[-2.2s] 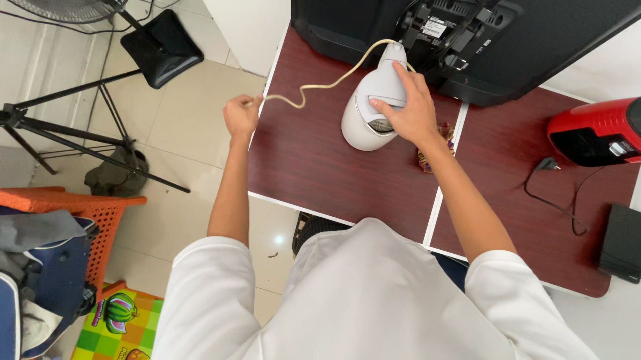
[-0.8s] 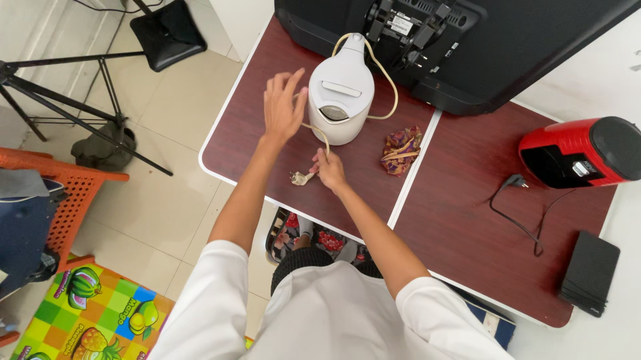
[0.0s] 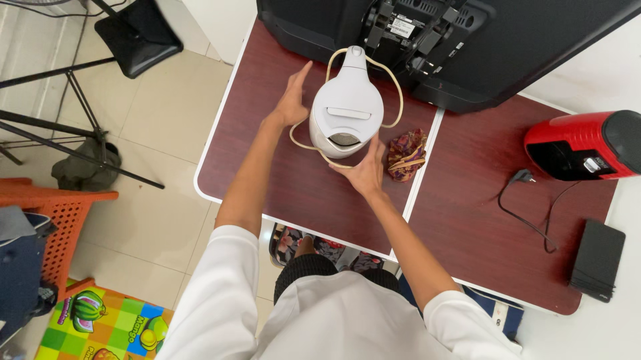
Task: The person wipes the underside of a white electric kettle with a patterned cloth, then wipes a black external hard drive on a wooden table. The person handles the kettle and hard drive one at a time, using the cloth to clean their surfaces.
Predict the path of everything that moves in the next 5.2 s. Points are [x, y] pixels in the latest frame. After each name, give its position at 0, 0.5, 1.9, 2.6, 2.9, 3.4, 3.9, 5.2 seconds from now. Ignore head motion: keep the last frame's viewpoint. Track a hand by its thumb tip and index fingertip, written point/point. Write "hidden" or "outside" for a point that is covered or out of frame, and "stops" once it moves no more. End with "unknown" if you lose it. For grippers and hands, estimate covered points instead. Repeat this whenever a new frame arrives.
white electric kettle: [347, 110] [348, 112] [330, 102] [324, 96] [329, 104] [328, 102] [325, 89] [327, 105]
cream kettle power cord: [298, 143] [334, 68] [295, 169] [337, 156] [331, 164] [339, 163] stops
left hand: [317, 109]/[310, 62] [331, 80]/[333, 71] [301, 153]/[288, 123] [353, 133]/[341, 87] [347, 140]/[345, 100] [348, 140]/[342, 99] [346, 137]/[336, 100] [339, 147]/[322, 113]
right hand: [332, 167]/[381, 126] [325, 155]/[376, 128] [323, 154]/[364, 120] [386, 141]/[374, 138] [375, 114]/[369, 108] [364, 98]/[369, 93] [364, 92]/[376, 81] [344, 89]/[341, 86]

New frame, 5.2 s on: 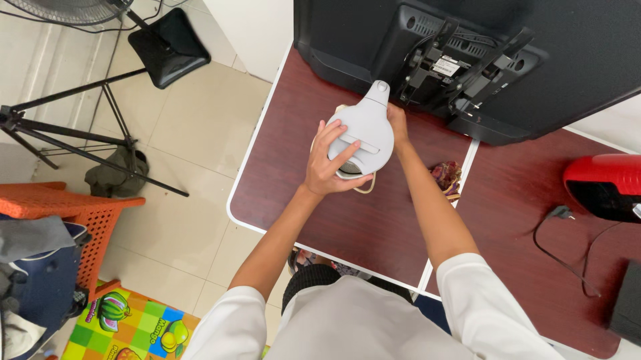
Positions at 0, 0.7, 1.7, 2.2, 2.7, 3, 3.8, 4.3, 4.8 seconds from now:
white electric kettle: [361, 135] [352, 130] [323, 106] [310, 110] stops
cream kettle power cord: [367, 190] [360, 191] [341, 165] [346, 152] stops
patterned cloth: [446, 180] [446, 180] [446, 180] [446, 180] [447, 186] [455, 186] [502, 234] [553, 281] [587, 352]
left hand: [369, 176]/[356, 144] [351, 181]/[307, 136] [325, 158]/[277, 115] [336, 183]/[333, 178] [402, 208]/[413, 174] [438, 191]/[424, 154] [480, 240]/[489, 231] [535, 275]/[537, 255] [571, 328]/[581, 328]
right hand: [370, 113]/[368, 110] [381, 145]/[375, 138] [352, 128]/[353, 120] [383, 182]/[385, 174] [437, 212]/[450, 191] [452, 205]/[474, 199] [493, 229]/[491, 219] [545, 289]/[553, 273] [580, 345]/[584, 340]

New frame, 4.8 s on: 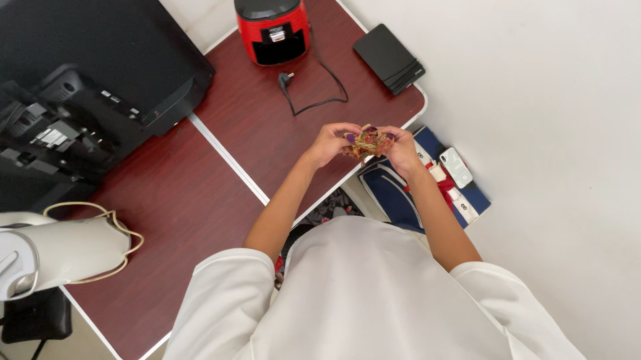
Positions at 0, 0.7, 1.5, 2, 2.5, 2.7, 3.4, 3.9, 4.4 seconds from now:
patterned cloth: [366, 142] [351, 137] [401, 123] [425, 84] [414, 89] [417, 89] [405, 78] [278, 63] [220, 95]
black external hard drive: [389, 59] [389, 59] [389, 59] [398, 50] [397, 47] [403, 43] [334, 38] [272, 88] [223, 125]
left hand: [355, 137]/[361, 129] [345, 136]/[339, 128] [381, 108]/[382, 104] [386, 66]/[385, 77] [394, 76]/[385, 69] [395, 75]/[385, 68] [319, 84]/[321, 63] [252, 124]/[253, 103] [205, 154]/[209, 134]
right hand: [375, 136]/[373, 131] [350, 141]/[347, 128] [405, 110]/[404, 107] [432, 71]/[433, 64] [423, 72]/[427, 59] [426, 73]/[429, 61] [416, 69]/[410, 52] [281, 67]/[270, 55] [221, 125]/[207, 104]

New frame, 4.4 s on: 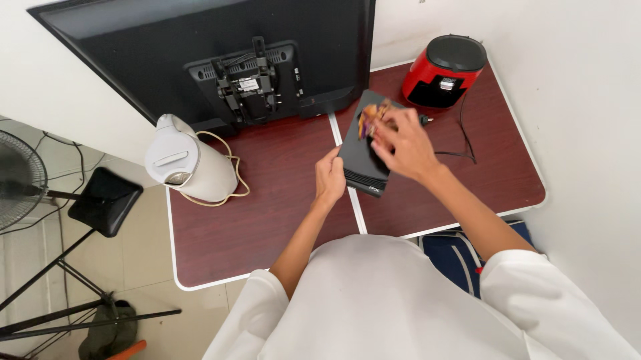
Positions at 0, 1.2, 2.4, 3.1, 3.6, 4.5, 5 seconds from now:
patterned cloth: [373, 118] [345, 141] [409, 97] [420, 122] [441, 105] [432, 111] [434, 99]
black external hard drive: [371, 144] [364, 152] [389, 133] [385, 119] [404, 115] [412, 127] [412, 137]
left hand: [336, 160]/[346, 145] [322, 166]/[333, 147] [368, 158]/[372, 135] [387, 149]/[380, 142] [398, 138]/[393, 127] [407, 148]/[403, 134] [409, 149]/[404, 136]
right hand: [375, 144]/[375, 124] [354, 152]/[355, 140] [412, 115]/[415, 104] [427, 132]/[427, 117] [444, 120]/[444, 102] [440, 124]/[435, 112] [437, 112]/[438, 100]

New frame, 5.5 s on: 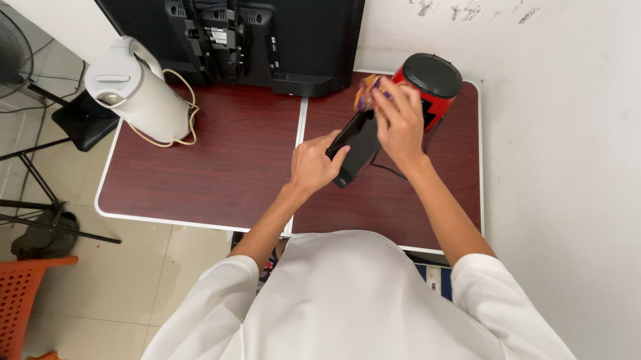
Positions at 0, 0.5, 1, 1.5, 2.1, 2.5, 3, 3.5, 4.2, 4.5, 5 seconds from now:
patterned cloth: [369, 92] [339, 131] [372, 100] [341, 130] [345, 118] [358, 102] [344, 126] [367, 91] [355, 106] [350, 111] [372, 96]
black external hard drive: [357, 142] [360, 121] [354, 145] [346, 118] [352, 96] [355, 108] [363, 117] [364, 126] [347, 111] [337, 103] [350, 115]
left hand: [347, 148]/[342, 130] [342, 148]/[321, 112] [340, 151]/[303, 110] [319, 129]/[314, 116] [325, 117]/[325, 110] [327, 120]/[328, 113] [330, 125]/[335, 118] [335, 128]/[339, 121] [313, 121]/[315, 114] [309, 119]/[312, 116] [317, 125]/[319, 124]
right hand: [369, 116]/[366, 101] [355, 136]/[352, 120] [369, 120]/[371, 106] [352, 138]/[353, 128] [358, 128]/[354, 118] [365, 124]/[356, 105] [372, 131]/[359, 113] [378, 111]/[370, 92] [371, 120]/[361, 103] [361, 122]/[366, 106] [374, 107]/[376, 100]

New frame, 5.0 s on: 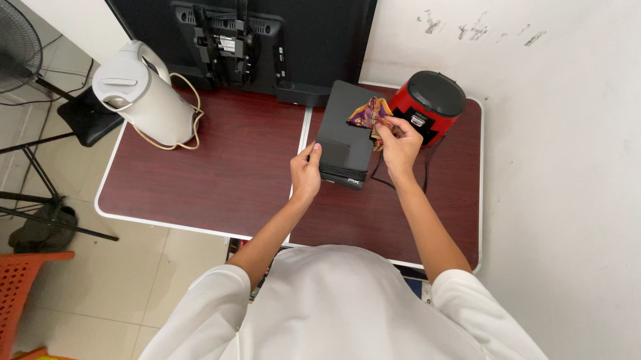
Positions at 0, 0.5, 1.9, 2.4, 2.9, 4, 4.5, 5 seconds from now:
patterned cloth: [371, 117] [353, 129] [342, 148] [352, 127] [376, 122] [356, 137] [347, 149] [372, 123]
black external hard drive: [348, 134] [356, 137] [363, 155] [364, 159] [364, 162] [363, 161] [362, 166] [359, 166]
left hand: [315, 143]/[316, 141] [324, 144]/[325, 138] [330, 153]/[334, 147] [335, 154]/[338, 154] [333, 152]/[335, 148] [334, 151]/[335, 146] [333, 158]/[337, 152] [329, 156]/[331, 150]
right hand: [372, 128]/[375, 121] [358, 147]/[364, 135] [355, 157]/[350, 130] [360, 142]/[358, 113] [380, 139]/[383, 109] [366, 148]/[367, 120] [359, 157]/[356, 128] [371, 140]/[373, 112]

